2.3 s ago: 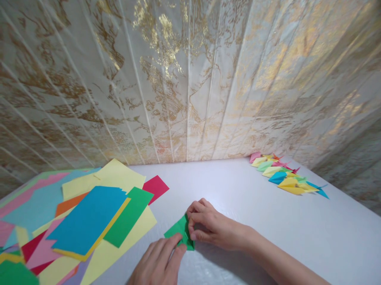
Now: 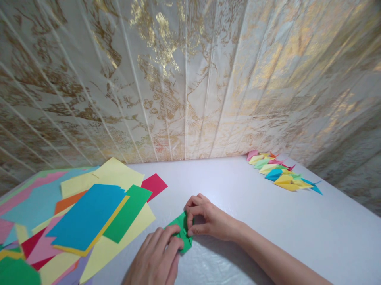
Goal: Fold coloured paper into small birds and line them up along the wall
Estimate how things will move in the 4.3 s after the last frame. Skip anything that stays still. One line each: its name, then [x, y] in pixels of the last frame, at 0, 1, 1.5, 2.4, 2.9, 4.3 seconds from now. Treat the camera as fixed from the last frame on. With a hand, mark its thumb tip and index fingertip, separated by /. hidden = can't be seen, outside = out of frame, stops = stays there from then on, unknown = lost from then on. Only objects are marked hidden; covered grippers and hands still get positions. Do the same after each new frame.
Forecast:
left hand: [171, 251]/[182, 249] [172, 249]/[186, 244] [174, 241]/[179, 247] [171, 241]/[179, 238] [175, 238]/[182, 235] [176, 240]/[182, 242]
right hand: [186, 239]/[189, 232] [185, 237]/[187, 238] [187, 234]/[184, 239] [189, 233]/[185, 239] [192, 236]/[186, 238] [189, 243]/[183, 238]

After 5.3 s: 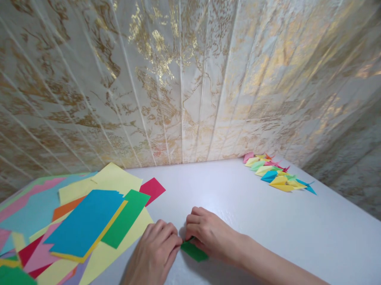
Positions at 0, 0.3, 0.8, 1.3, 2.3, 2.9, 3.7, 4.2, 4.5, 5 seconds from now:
green folded origami paper: [193, 250] [191, 252] [188, 249] [186, 246] [187, 246] [190, 248] [193, 248] [194, 246] [197, 244] [185, 248]
left hand: [175, 241]/[179, 249] [174, 256]/[183, 248] unknown
right hand: [189, 239]/[187, 243] [190, 254]/[189, 251] [224, 255]/[210, 242] [191, 254]/[187, 260] [193, 247]/[189, 256] [194, 243]/[185, 242] [198, 239]/[187, 242] [203, 261]/[192, 241] [229, 247]/[211, 234] [187, 248]/[188, 248]

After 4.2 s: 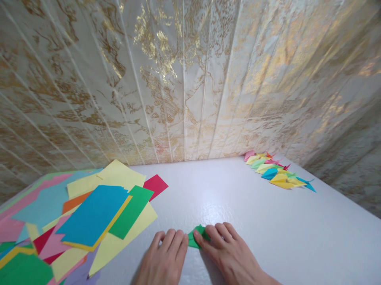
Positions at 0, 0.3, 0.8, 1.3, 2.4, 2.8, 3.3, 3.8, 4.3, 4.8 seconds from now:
green folded origami paper: [196, 237] [198, 236] [188, 239] [193, 233] [192, 233] [192, 233] [193, 234] [196, 240] [192, 229] [190, 233]
left hand: [177, 250]/[188, 238] [175, 247]/[187, 238] [178, 238]/[184, 242] [182, 236]/[177, 247] [182, 228]/[179, 249] [179, 228]/[180, 246] [183, 231]/[180, 248] [181, 228]/[179, 247] [181, 228]/[175, 248] [179, 229]/[175, 253]
right hand: [205, 252]/[195, 233] [229, 239]/[212, 227] [189, 240]/[191, 240] [188, 236]/[184, 238] [187, 236]/[181, 242] [187, 235]/[176, 237] [189, 234]/[179, 237] [188, 239]/[178, 248] [181, 233]/[182, 234] [180, 229]/[187, 239]

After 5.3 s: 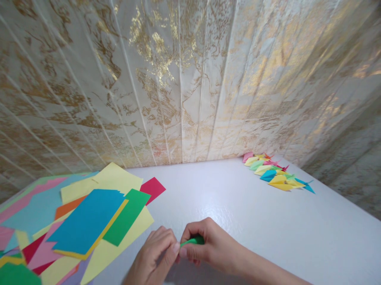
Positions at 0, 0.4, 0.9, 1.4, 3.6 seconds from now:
green folded origami paper: [192, 241] [188, 236] [193, 238] [185, 235] [188, 231]
left hand: [179, 241]/[174, 266] [175, 241]/[175, 255] [177, 245]/[177, 257] [175, 239]/[169, 263] [180, 235]/[177, 233]
right hand: [175, 258]/[184, 259] [182, 246]/[189, 244] [180, 251]/[185, 252] [188, 230]/[191, 222] [185, 228]/[190, 230]

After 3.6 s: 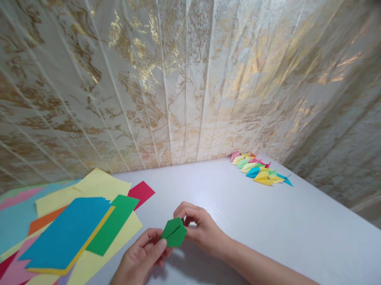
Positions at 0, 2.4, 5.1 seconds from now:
green folded origami paper: [174, 233] [270, 186] [270, 186]
bunch of blue and yellow paper sheets: [68, 234] [68, 234] [92, 224]
left hand: [167, 237]/[165, 236] [168, 255]/[176, 245] [89, 218]/[80, 210]
right hand: [171, 229]/[177, 231] [236, 193]/[235, 185] [195, 224]/[184, 217]

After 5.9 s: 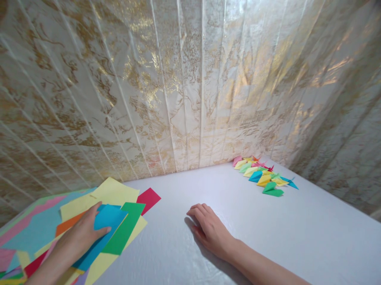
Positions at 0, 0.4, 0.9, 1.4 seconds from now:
bunch of blue and yellow paper sheets: [106, 230] [106, 230] [152, 200] [179, 223]
left hand: [103, 219]/[100, 204] [104, 220]/[109, 206] [148, 216]/[148, 218] [187, 249]/[178, 259]
right hand: [198, 227]/[188, 220] [198, 227]/[187, 221] [195, 225]/[195, 201] [200, 236]/[201, 240]

